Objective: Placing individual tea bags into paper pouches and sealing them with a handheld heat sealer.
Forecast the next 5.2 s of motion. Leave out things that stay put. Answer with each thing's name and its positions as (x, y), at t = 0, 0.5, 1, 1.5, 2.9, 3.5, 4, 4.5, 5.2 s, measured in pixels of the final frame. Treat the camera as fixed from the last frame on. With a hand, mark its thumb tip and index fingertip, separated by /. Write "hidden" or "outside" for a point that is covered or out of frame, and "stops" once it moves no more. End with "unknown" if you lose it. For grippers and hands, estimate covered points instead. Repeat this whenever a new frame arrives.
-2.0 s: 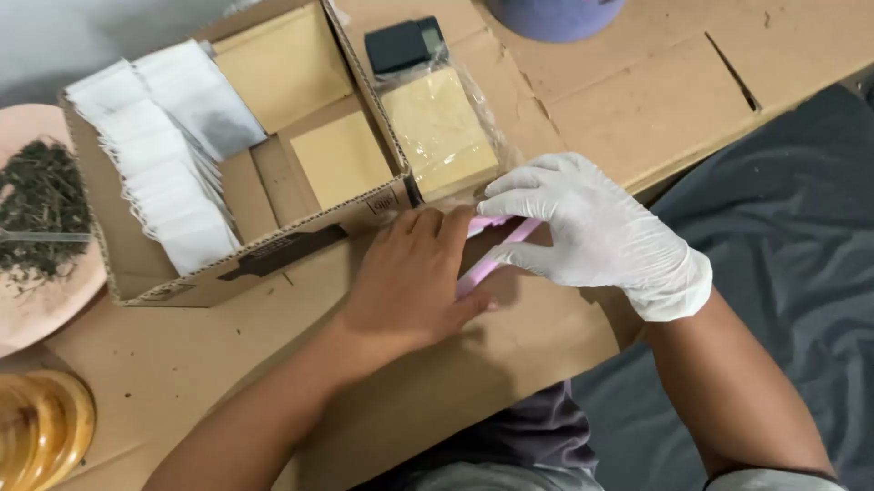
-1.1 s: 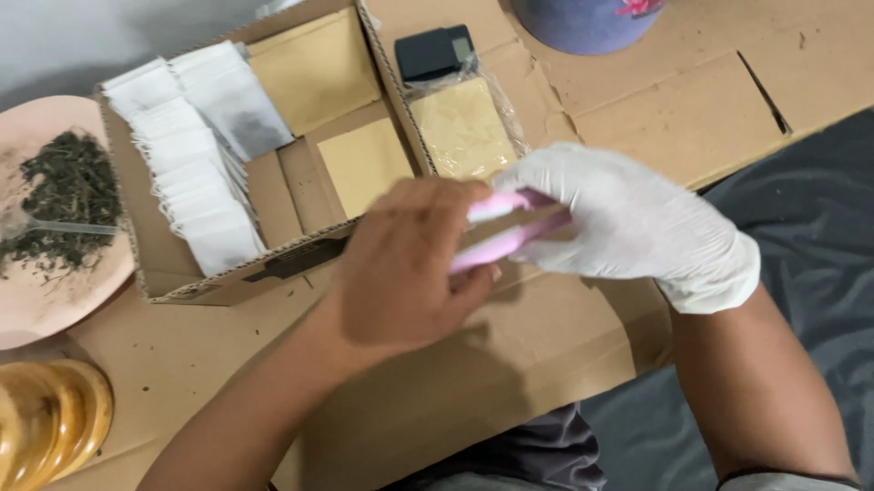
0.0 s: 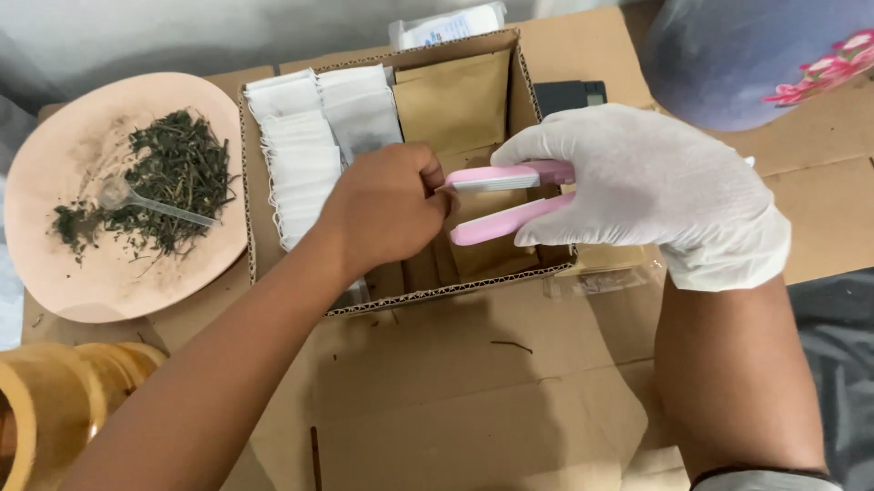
pink handheld heat sealer: (544, 195) (524, 200) (524, 200) (511, 198) (492, 209) (473, 215) (469, 215) (512, 185) (511, 192)
brown paper pouch: (483, 239) (453, 220) (448, 220) (446, 231) (407, 245) (403, 248) (398, 247) (420, 213) (420, 219)
left hand: (447, 196)/(439, 201) (414, 231)/(407, 233) (407, 228)/(402, 252) (406, 223)/(403, 214) (439, 264)/(421, 202) (423, 245)/(414, 215) (419, 248)/(414, 217) (420, 241)/(415, 194) (411, 230)/(432, 218)
right hand: (543, 218)/(562, 206) (516, 233)/(482, 177) (506, 227)/(477, 177) (507, 214)/(475, 175) (481, 227)/(453, 188) (466, 215)/(442, 205) (459, 218)/(451, 214) (508, 195)/(483, 163) (519, 197)/(479, 176)

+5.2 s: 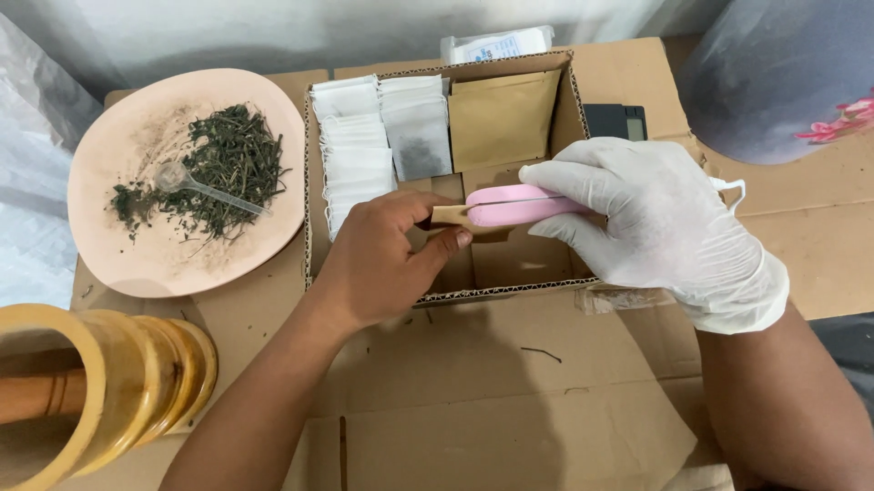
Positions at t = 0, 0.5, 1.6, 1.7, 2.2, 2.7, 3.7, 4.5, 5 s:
pink handheld heat sealer: (560, 202) (557, 204) (557, 203) (556, 205) (554, 200) (538, 210) (535, 210) (540, 212) (545, 210)
brown paper pouch: (467, 222) (465, 224) (467, 226) (468, 226) (471, 232) (480, 219) (484, 240) stops
left hand: (462, 230)/(480, 221) (467, 231)/(474, 229) (465, 226)/(466, 216) (466, 226)/(467, 218) (459, 235)/(462, 227) (458, 241)/(451, 260) (483, 241)/(466, 223) (484, 256)/(469, 187) (458, 234)/(442, 180)
right hand: (567, 208)/(531, 185) (567, 216)/(525, 181) (562, 216)/(526, 186) (558, 216)/(525, 185) (547, 218)/(520, 171) (527, 235)/(498, 176) (534, 216)/(513, 203) (530, 219)/(515, 203) (534, 231)/(511, 192)

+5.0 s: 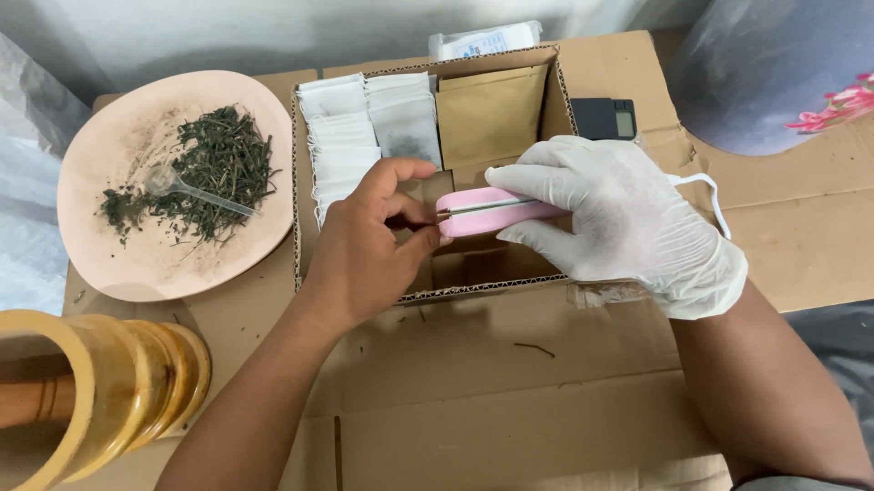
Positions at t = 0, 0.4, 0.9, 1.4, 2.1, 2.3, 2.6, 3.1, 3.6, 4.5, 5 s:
pink handheld heat sealer: (533, 205) (527, 205) (530, 201) (517, 214) stops
brown paper pouch: (478, 240) (476, 215) (475, 211) (471, 225) (471, 244) stops
left hand: (447, 231)/(430, 177) (448, 240)/(441, 186) (438, 237)/(436, 182) (430, 241)/(441, 187) (463, 246)/(449, 207) stops
right hand: (523, 226)/(498, 188) (508, 239)/(484, 172) (508, 231)/(484, 157) (493, 227)/(474, 189) (484, 216)/(490, 202) (485, 216)/(488, 205) (483, 218)/(484, 201) (489, 218)/(481, 203) stops

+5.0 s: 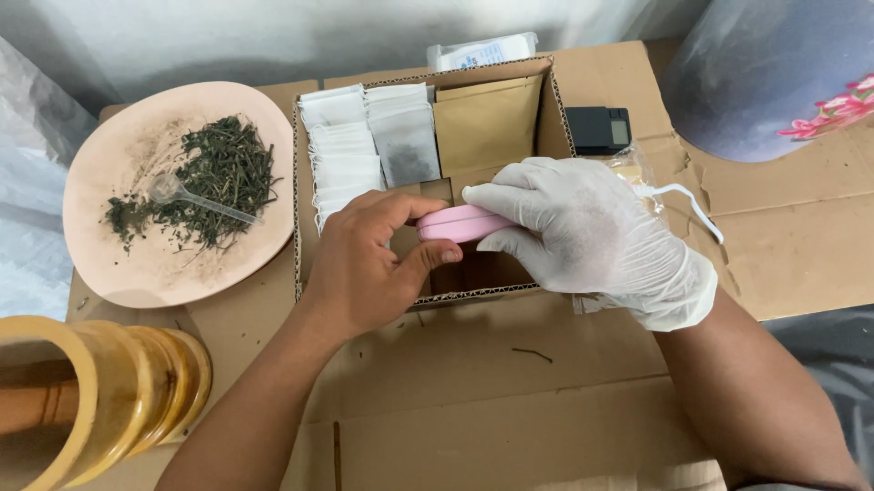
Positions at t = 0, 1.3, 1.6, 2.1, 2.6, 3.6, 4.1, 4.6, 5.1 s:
left hand: (460, 248)/(446, 214) (461, 245)/(447, 223) (460, 247)/(447, 224) (460, 247)/(445, 220) (462, 246)/(446, 222) (460, 246)/(446, 219) (455, 239)/(445, 205) (456, 233)/(445, 201) (453, 235)/(441, 196)
right hand: (488, 227)/(479, 209) (484, 226)/(477, 211) (483, 226)/(479, 211) (485, 229)/(479, 211) (482, 229)/(475, 209) (483, 228)/(479, 211) (482, 225)/(477, 201) (482, 220)/(467, 186) (480, 220)/(467, 191)

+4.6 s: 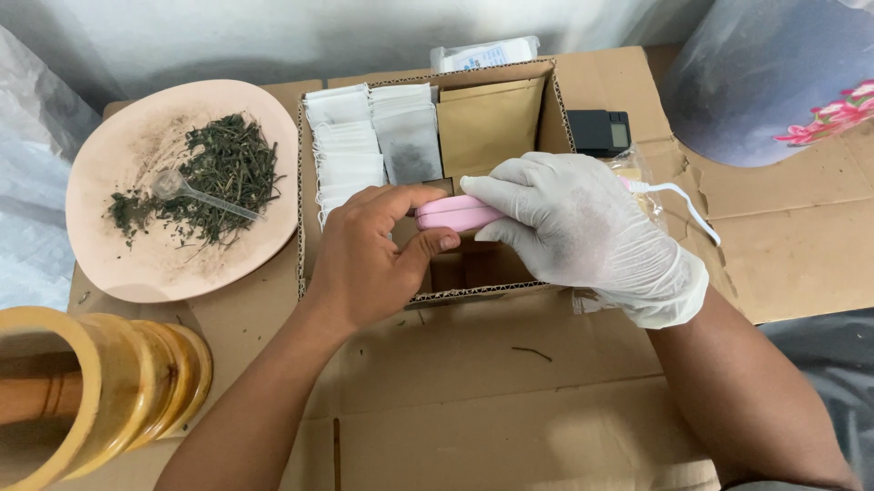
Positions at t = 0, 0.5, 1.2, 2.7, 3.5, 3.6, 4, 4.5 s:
pink handheld heat sealer: (503, 209) (504, 208) (507, 208) (529, 206) (539, 201) stops
brown paper pouch: (467, 239) (467, 239) (469, 240) (456, 232) (457, 230) (456, 231) (455, 217) (451, 216)
left hand: (459, 230)/(447, 199) (456, 232)/(443, 194) (459, 236)/(449, 194) (426, 216)/(426, 226) (443, 232)/(439, 202) (443, 238)/(442, 199) (439, 224)/(443, 211) (449, 229)/(442, 195)
right hand: (484, 218)/(469, 185) (482, 218)/(470, 189) (485, 216)/(475, 190) (510, 214)/(492, 186) (518, 220)/(496, 179) (519, 219)/(497, 177) (514, 232)/(495, 175) (519, 226)/(503, 174)

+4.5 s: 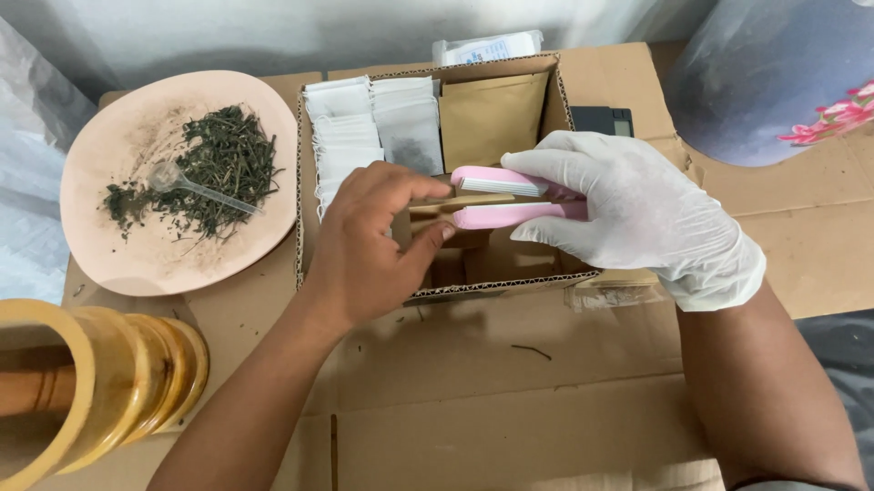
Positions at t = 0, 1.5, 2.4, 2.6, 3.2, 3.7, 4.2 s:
pink handheld heat sealer: (544, 198) (587, 230) (587, 333) (574, 322) (589, 319) stops
brown paper pouch: (453, 213) (478, 232) (475, 221) (478, 221) (480, 221) (480, 222) (493, 219)
left hand: (451, 226)/(444, 191) (451, 233)/(462, 225) (456, 221)/(463, 208) (458, 222)/(466, 211) (440, 214)/(466, 202) (445, 218)/(456, 210) (460, 202)/(466, 204)
right hand: (522, 223)/(506, 170) (577, 236)/(536, 170) (579, 337)/(568, 327) (582, 302)/(560, 297) (555, 264)/(559, 267) (534, 225)/(523, 186) (530, 190)/(520, 183)

